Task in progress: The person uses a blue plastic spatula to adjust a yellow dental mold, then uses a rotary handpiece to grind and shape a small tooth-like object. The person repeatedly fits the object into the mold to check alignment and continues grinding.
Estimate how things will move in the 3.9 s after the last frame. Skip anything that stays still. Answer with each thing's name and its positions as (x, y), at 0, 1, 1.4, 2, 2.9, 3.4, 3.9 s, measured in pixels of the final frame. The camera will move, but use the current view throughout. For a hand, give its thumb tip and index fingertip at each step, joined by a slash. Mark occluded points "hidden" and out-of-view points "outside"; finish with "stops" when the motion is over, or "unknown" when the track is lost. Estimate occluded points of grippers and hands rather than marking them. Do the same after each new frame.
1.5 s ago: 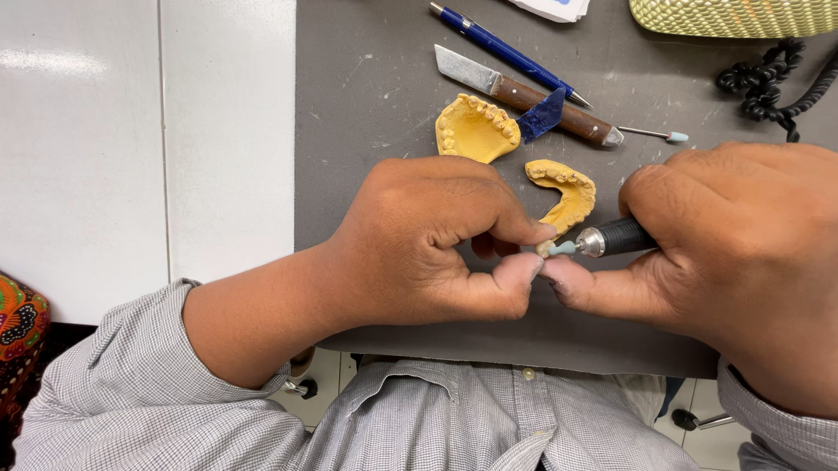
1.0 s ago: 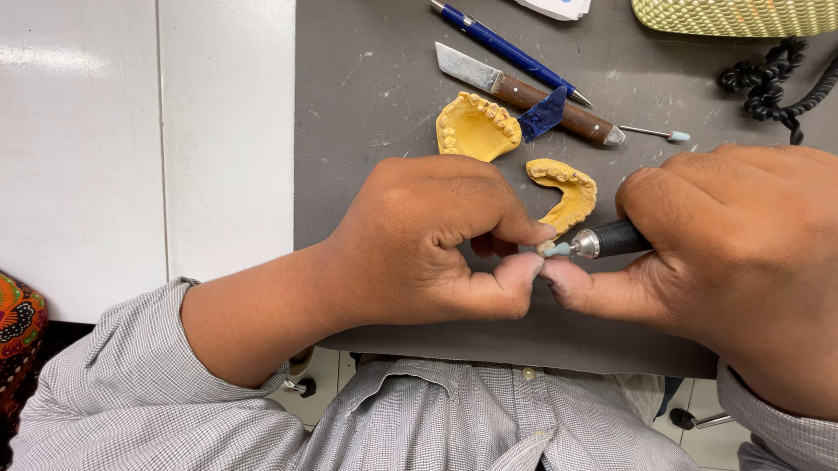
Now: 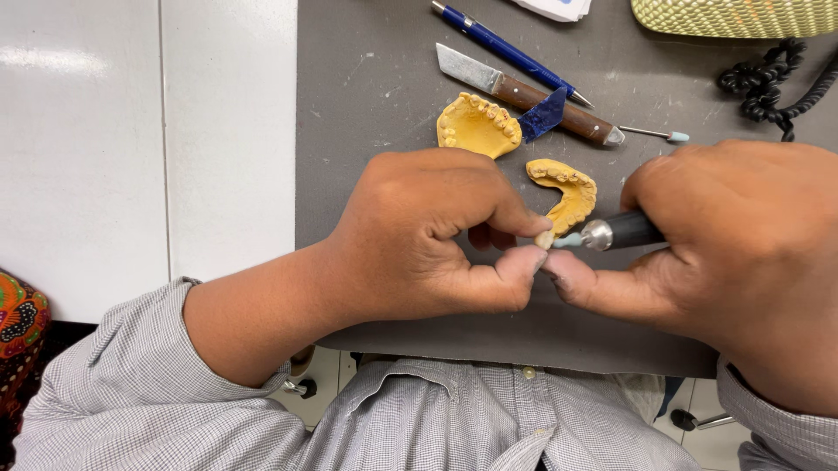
small ivory tooth crown: (543, 239) (546, 259) stops
black rotary handpiece: (631, 229) (631, 248) stops
left hand: (532, 253)/(519, 235) (549, 269)/(519, 254) (546, 271)/(513, 255) stops
right hand: (554, 257)/(649, 216) (554, 290)/(669, 240) (549, 289)/(675, 246) (546, 287)/(671, 246) (545, 291)/(673, 249) (545, 297)/(664, 248) (540, 289)/(666, 249)

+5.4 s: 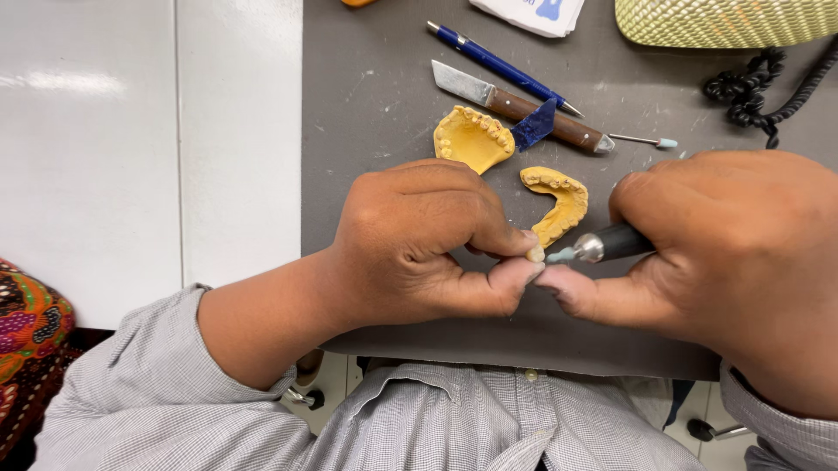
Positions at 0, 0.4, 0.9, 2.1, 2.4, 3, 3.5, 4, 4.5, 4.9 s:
small ivory tooth crown: (536, 253) (545, 222) (530, 220) (558, 287) (558, 291) (559, 290) (558, 287) (499, 178) (451, 109) (409, 81)
black rotary handpiece: (625, 241) (777, 253) outside (662, 266) (658, 269) (658, 279) (660, 278) outside outside outside
left hand: (532, 261)/(509, 247) (534, 239)/(536, 213) (512, 228)/(531, 209) (544, 300)/(544, 281) (545, 306)/(538, 286) (544, 308)/(538, 285) (542, 303)/(539, 280) (497, 191)/(485, 173) (443, 125)/(424, 104) (418, 111)/(397, 91)
right hand: (552, 272)/(658, 232) (589, 233)/(692, 184) (724, 162)/(749, 105) (574, 262)/(673, 236) (573, 267)/(678, 243) (568, 275)/(680, 249) (569, 267)/(681, 241) (705, 129)/(756, 95) (737, 89)/(817, 54) (647, 89)/(727, 14)

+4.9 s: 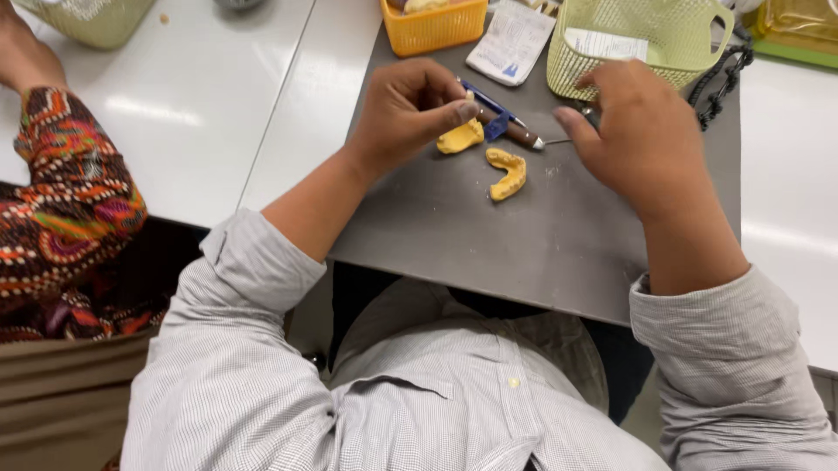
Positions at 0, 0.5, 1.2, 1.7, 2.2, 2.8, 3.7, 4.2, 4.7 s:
small ivory tooth crown: (470, 97) (492, 129) hidden hidden hidden (555, 96) hidden hidden hidden
black rotary handpiece: (621, 133) (617, 160) stops
yellow U-shaped lower dental mold: (512, 173) (512, 173) (514, 182) (482, 51) (513, 60) (539, 81) (538, 84) (544, 116) (520, 85)
left hand: (472, 109)/(463, 103) (490, 136)/(482, 130) (505, 209)/(518, 160) (516, 59)/(510, 23) (486, 62)/(517, 20) (555, 128)/(559, 44) (551, 132)/(556, 47) (545, 158)/(557, 86) (554, 117)/(536, 59)
right hand: (562, 126)/(586, 103) (495, 133)/(490, 123) (699, 24)/(699, 27) (631, 114)/(636, 108) (601, 101)/(612, 86) (567, 107)/(562, 90) (570, 96)/(562, 97) (567, 131)/(570, 134) (548, 131)/(551, 86)

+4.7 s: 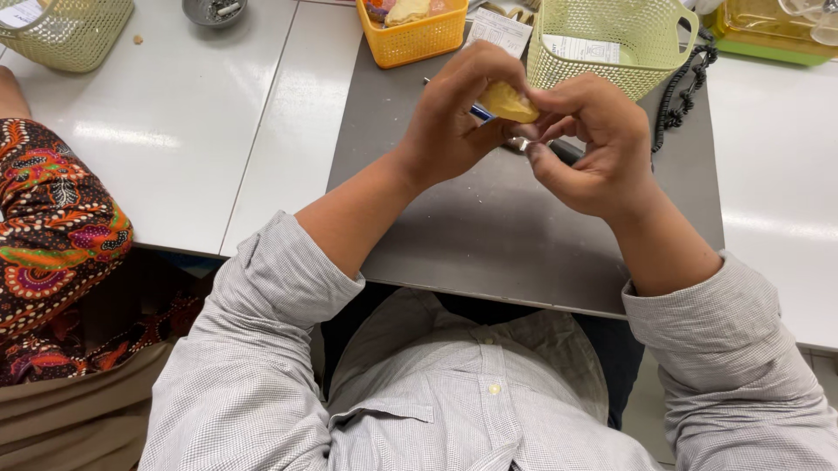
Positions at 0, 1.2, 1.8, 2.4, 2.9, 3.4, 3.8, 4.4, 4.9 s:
small ivory tooth crown: hidden hidden hidden hidden hidden hidden hidden (514, 119) (546, 110)
yellow U-shaped lower dental mold: (508, 102) (534, 102) (525, 103) (498, 58) (493, 61) (519, 88) (514, 132) (510, 114) (537, 92)
yellow upper dental mold with palate: (477, 139) (477, 139) (477, 139) (477, 139) (442, 171) (610, 56) (558, 40) (603, 22) (603, 21)
left hand: (540, 131)/(525, 78) (528, 138)/(540, 87) (543, 155)/(532, 41) (512, 106)/(504, 15) (509, 100)/(497, 23) (502, 97)/(538, 72) (475, 103)/(537, 124) (497, 96)/(511, 99) (535, 101)/(531, 71)
right hand: (533, 145)/(536, 103) (547, 132)/(567, 111) (554, 145)/(567, 125) (527, 147)/(534, 119) (437, 192)/(435, 153) (637, 70)/(607, 53) (631, 97)/(582, 73) (631, 83)/(603, 58) (569, 119)/(578, 58)

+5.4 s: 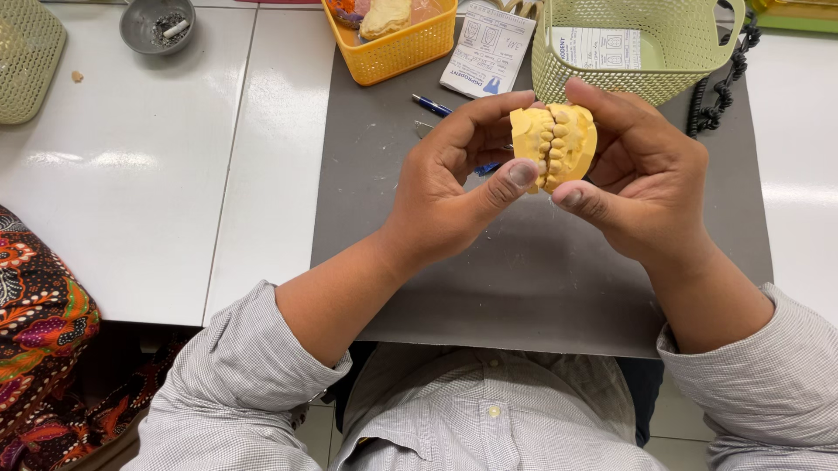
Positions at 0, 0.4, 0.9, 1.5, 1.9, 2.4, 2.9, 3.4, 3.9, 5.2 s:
small ivory tooth crown: (542, 165) (545, 174) hidden hidden hidden hidden (575, 217) (590, 186) (556, 145) (573, 169)
yellow U-shaped lower dental mold: (530, 141) (531, 150) (552, 167) (525, 206) (523, 221) (552, 224) (557, 228) (574, 204) (559, 165) (583, 179)
yellow upper dental mold with palate: (572, 145) (574, 151) (578, 147) (522, 173) (524, 188) (557, 183) (562, 188) (566, 166) (527, 147) (551, 159)
left hand: (529, 173)/(525, 109) (531, 194)/(521, 116) (550, 197)/(530, 135) (564, 231)/(552, 138) (558, 262)/(555, 162) (548, 234)/(542, 163) (552, 234)/(540, 170) (549, 246)/(537, 153) (547, 213)/(501, 143) (531, 203)/(536, 132)
right hand: (560, 196)/(573, 94) (564, 208)/(576, 92) (542, 223)/(569, 100) (544, 215)/(566, 160) (557, 239)/(595, 165) (552, 267)/(612, 171) (549, 267)/(582, 166) (595, 229)/(580, 151) (560, 203)/(582, 134) (583, 223)/(614, 170)

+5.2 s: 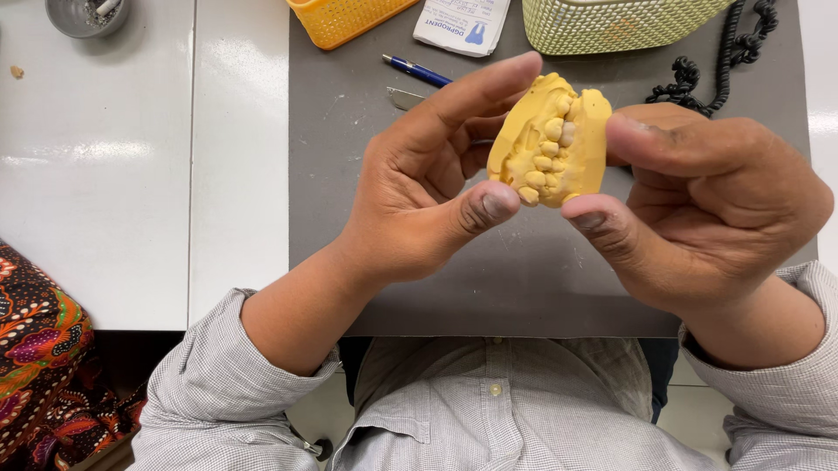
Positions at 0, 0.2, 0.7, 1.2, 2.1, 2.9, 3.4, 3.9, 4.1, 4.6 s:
small ivory tooth crown: (568, 133) (568, 141) (568, 145) (567, 153) (574, 172) (571, 168) (576, 179) (573, 158) (565, 79) (574, 120)
yellow U-shaped lower dental mold: (583, 148) (586, 153) (586, 157) (586, 168) (592, 181) (590, 178) (594, 187) (591, 167) (588, 112) (607, 147)
yellow upper dental mold with palate: (526, 137) (528, 139) (526, 149) (525, 158) (533, 173) (532, 170) (538, 177) (533, 162) (486, 113) (484, 205)
left hand: (504, 200)/(512, 86) (507, 204)/(516, 84) (514, 221)/(522, 96) (515, 234)/(518, 106) (521, 255)/(520, 123) (519, 259)/(520, 127) (523, 262)/(515, 134) (515, 233)/(509, 104) (469, 136)/(480, 55) (502, 167)/(487, 173)
right hand: (584, 210)/(628, 133) (587, 215)/(632, 139) (582, 217)/(629, 143) (596, 230)/(639, 144) (586, 243)/(624, 164) (586, 239)/(626, 166) (587, 245)/(629, 174) (594, 212)/(624, 138) (647, 115)/(612, 78) (652, 104)/(601, 105)

